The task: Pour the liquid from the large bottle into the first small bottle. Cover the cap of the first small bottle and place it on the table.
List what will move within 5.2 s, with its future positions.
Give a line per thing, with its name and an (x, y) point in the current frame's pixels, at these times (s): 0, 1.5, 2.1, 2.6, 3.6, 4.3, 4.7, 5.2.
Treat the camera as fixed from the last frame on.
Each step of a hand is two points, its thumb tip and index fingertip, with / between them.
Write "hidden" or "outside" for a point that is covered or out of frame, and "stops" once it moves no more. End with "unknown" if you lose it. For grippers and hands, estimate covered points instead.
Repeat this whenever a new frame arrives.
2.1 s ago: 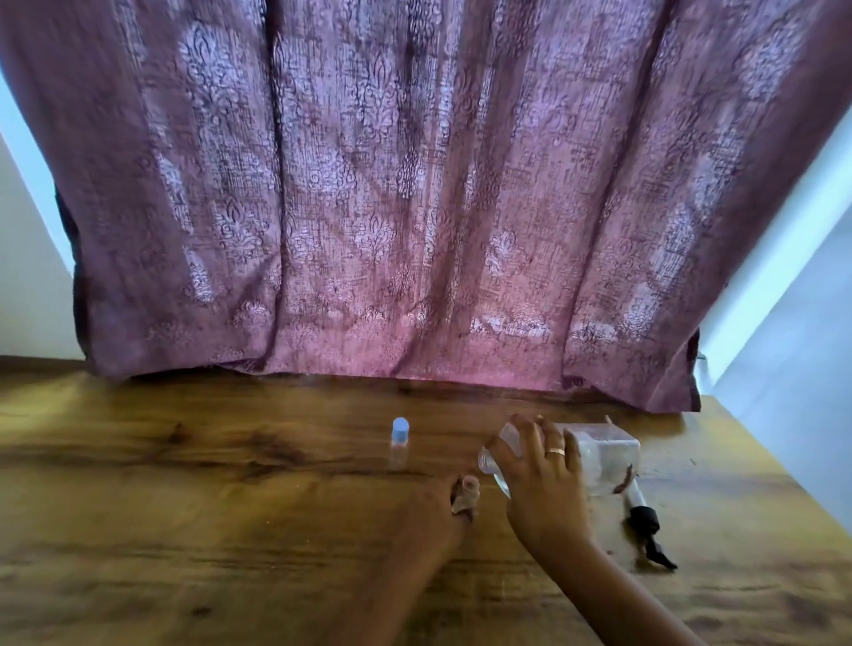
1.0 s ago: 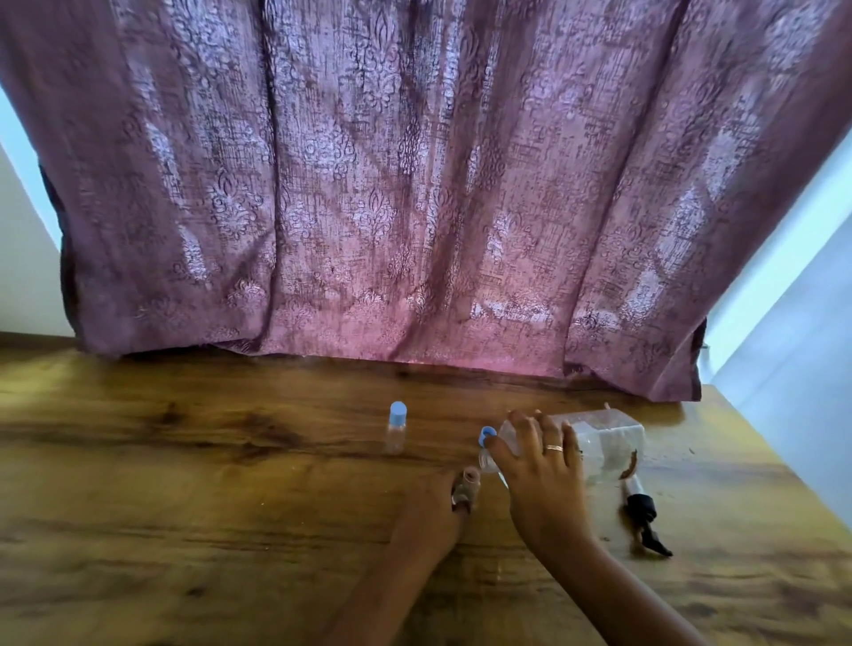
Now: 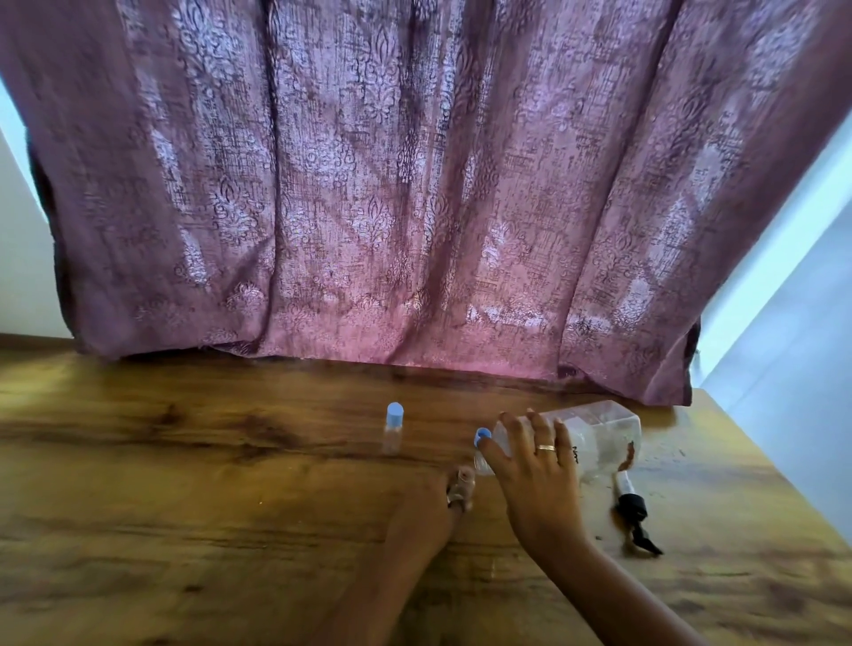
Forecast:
large clear labelled bottle: (570, 444) (572, 439) (572, 439) (572, 438) (572, 436) (544, 418) (551, 436) (572, 426)
left hand: (470, 487)/(461, 469) (472, 483)/(463, 469) (473, 482)/(467, 466) (479, 483)/(473, 469) (478, 489)/(469, 469) (480, 501)/(465, 458) (472, 497)/(457, 454) (482, 486)/(464, 457)
right hand: (529, 509)/(496, 448) (527, 502)/(498, 444) (521, 492)/(498, 446) (524, 484)/(499, 444) (525, 494)/(499, 443) (512, 437)/(522, 379) (537, 419)/(574, 362) (480, 436)/(462, 417)

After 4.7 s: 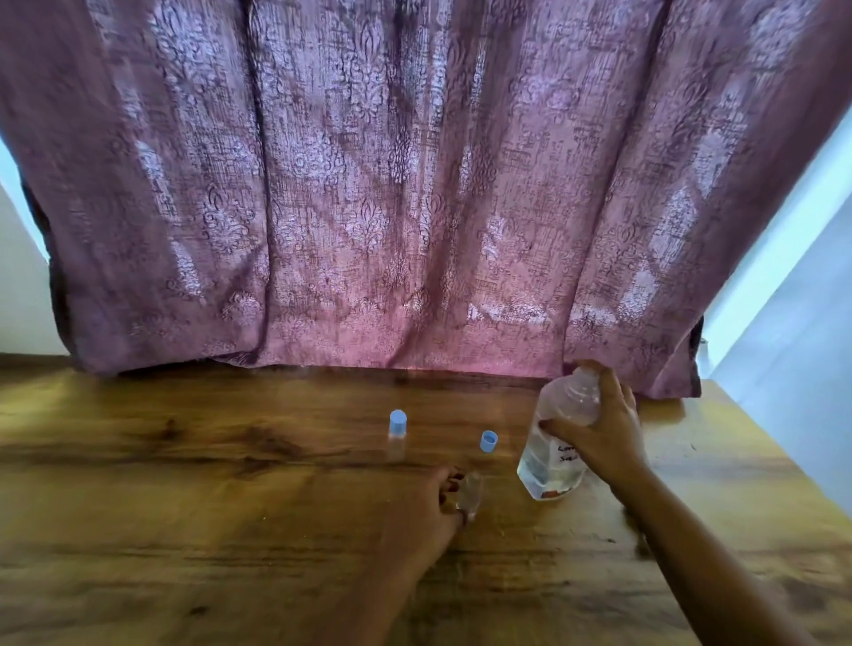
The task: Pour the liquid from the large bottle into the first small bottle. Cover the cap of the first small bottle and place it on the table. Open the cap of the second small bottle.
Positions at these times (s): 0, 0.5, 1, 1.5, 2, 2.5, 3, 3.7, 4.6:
large clear labelled bottle: (559, 440) (576, 431) stops
small clear bottle: (469, 494) (468, 491) (450, 481) (447, 460) (458, 451) (461, 431) (443, 442) (472, 427) hidden
small blue cap: (489, 441) (480, 451) (472, 461) (460, 430) (475, 419) (475, 397) (461, 415) (477, 407) (479, 404)
small clear bottle: (395, 448) (395, 448) (395, 448) (395, 448) (395, 448) (395, 448) (395, 448) (395, 448) (419, 452)
small blue cap: (398, 421) (398, 421) (398, 421) (398, 421) (398, 421) (398, 421) (398, 421) (398, 421) (431, 422)
left hand: (480, 505)/(462, 460) (489, 493)/(470, 463) (466, 482)/(457, 454) (461, 460)/(471, 446) (445, 460)/(444, 400) (470, 436)/(441, 372) (452, 444)/(429, 381) (411, 445)/(379, 405) (426, 451)/(422, 427)
right hand: (544, 423)/(579, 363) (486, 443)/(467, 424) (468, 461)/(459, 457) (452, 438)/(454, 427) (467, 429)/(465, 415) (454, 407)/(443, 372) (452, 421)/(453, 416) (475, 417)/(468, 400) (423, 422)/(427, 424)

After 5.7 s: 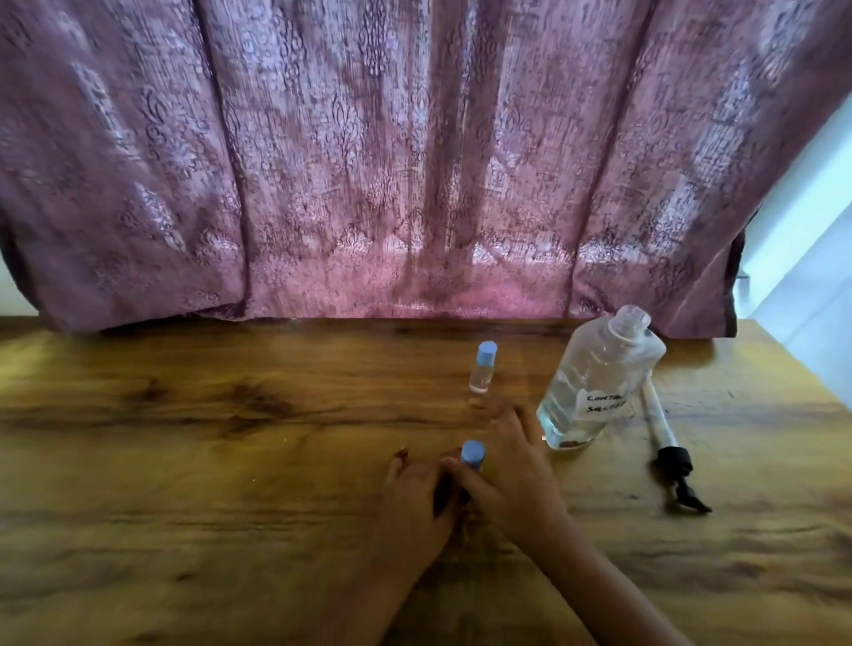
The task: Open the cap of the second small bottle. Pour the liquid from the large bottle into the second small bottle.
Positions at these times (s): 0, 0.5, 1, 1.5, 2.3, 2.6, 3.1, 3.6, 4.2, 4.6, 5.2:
large clear labelled bottle: (598, 382) (598, 382) (598, 382) (598, 382) (598, 382) (598, 382) (582, 384) (570, 422) (571, 414) (570, 411) (580, 399)
small clear bottle: (465, 486) (468, 504) (462, 516) (473, 506) (469, 497) (470, 502) (459, 495) stops
small blue cap: (473, 454) (475, 484) (476, 505) (496, 494) (568, 500) (568, 508) (568, 508) hidden hidden hidden hidden
left hand: (462, 483)/(460, 461) (469, 490)/(477, 461) (477, 513)/(476, 481) (473, 499)/(483, 488) (475, 499)/(471, 477) (489, 498)/(472, 462) (476, 480)/(460, 456) (477, 489)/(463, 453) (478, 490)/(471, 463) (476, 485)/(468, 458) (474, 481)/(467, 455)
right hand: (442, 458)/(471, 401) (462, 478)/(463, 456) (458, 487)/(462, 445) (490, 470)/(484, 459) (554, 490)/(574, 474) (610, 425)/(662, 404) (553, 406)/(655, 364) (536, 471)/(534, 426) (556, 474)/(506, 418) stops

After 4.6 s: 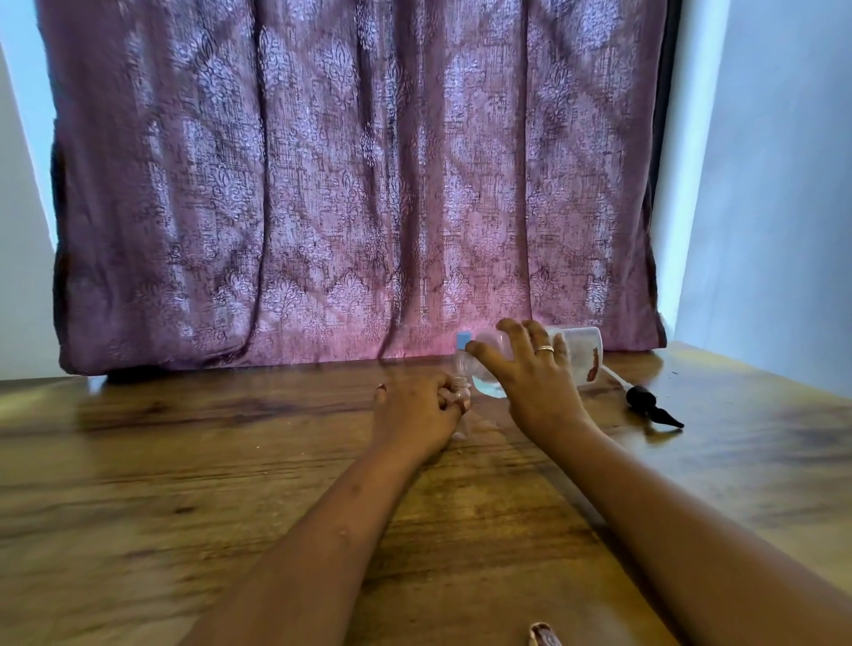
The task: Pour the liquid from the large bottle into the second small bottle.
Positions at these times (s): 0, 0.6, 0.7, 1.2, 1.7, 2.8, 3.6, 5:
large clear labelled bottle: (539, 362) (544, 347) (542, 348) (544, 341) (545, 340) stops

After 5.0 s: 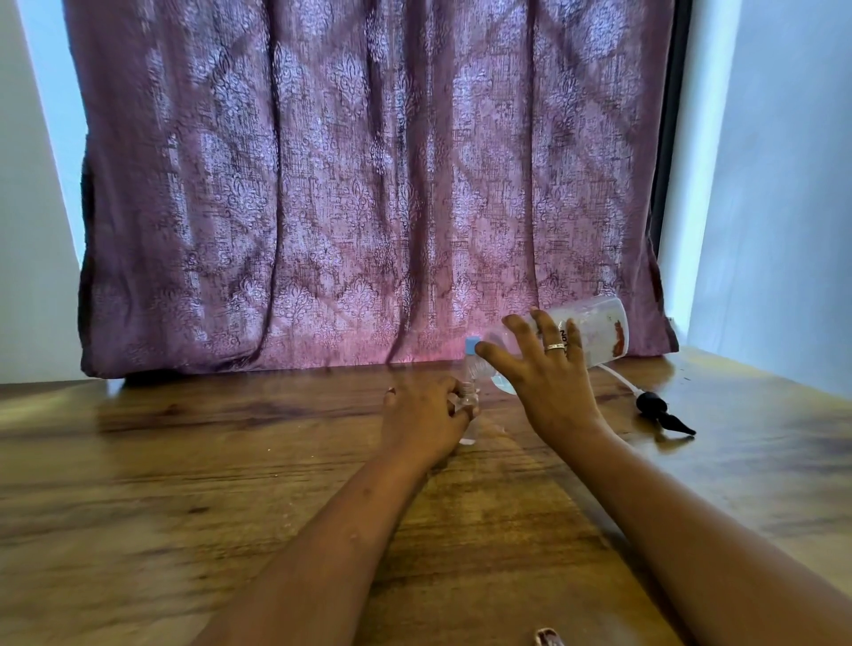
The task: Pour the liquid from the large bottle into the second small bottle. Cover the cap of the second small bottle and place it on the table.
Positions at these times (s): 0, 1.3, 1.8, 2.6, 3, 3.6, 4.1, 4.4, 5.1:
large clear labelled bottle: (559, 344) (560, 343) (563, 341) (543, 355) (567, 342) (571, 353) (560, 349) stops
small blue cap: hidden hidden hidden hidden (575, 430) (575, 430) (575, 430) (582, 435) (494, 361)
left hand: (475, 399)/(463, 387) (478, 399)/(466, 386) (477, 398)/(467, 384) (477, 400)/(463, 382) (475, 400)/(462, 380) (480, 427)/(462, 404) (483, 413)/(463, 397) (482, 413)/(464, 395) (489, 418)/(477, 406)
right hand: (546, 407)/(494, 347) (541, 410)/(494, 350) (543, 414)/(495, 351) (542, 393)/(499, 333) (533, 350)/(582, 276) (537, 338)/(597, 277) (570, 397)/(589, 403) (556, 430)/(574, 430) (485, 368)/(494, 355)

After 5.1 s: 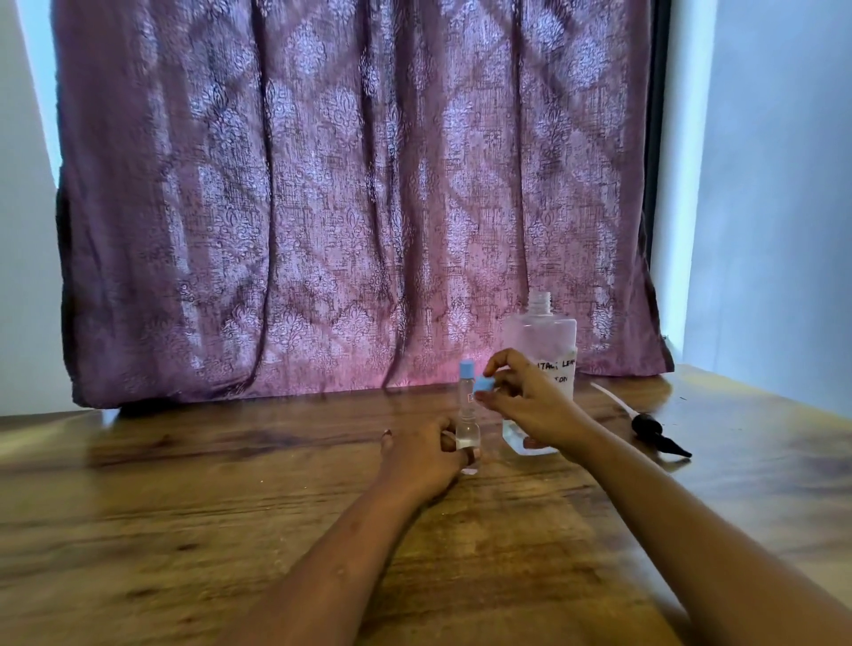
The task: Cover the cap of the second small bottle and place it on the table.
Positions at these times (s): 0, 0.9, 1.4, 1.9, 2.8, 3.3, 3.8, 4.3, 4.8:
small blue cap: (485, 388) (472, 408) (476, 412) (469, 412) (469, 411) (470, 409) (478, 413) (486, 409) (473, 411)
left hand: (482, 444)/(470, 432) (483, 446)/(471, 425) (485, 450)/(474, 435) (482, 450)/(472, 431) (480, 453)/(474, 435) (483, 449)/(463, 440) (482, 451)/(470, 434) (477, 441)/(465, 412) (461, 437)/(453, 422)
right hand: (478, 395)/(486, 380) (459, 426)/(454, 389) (456, 440)/(457, 389) (454, 439)/(463, 390) (454, 435)/(458, 393) (456, 431)/(466, 394) (459, 439)/(464, 407) (458, 417)/(475, 407) (459, 423)/(467, 405)

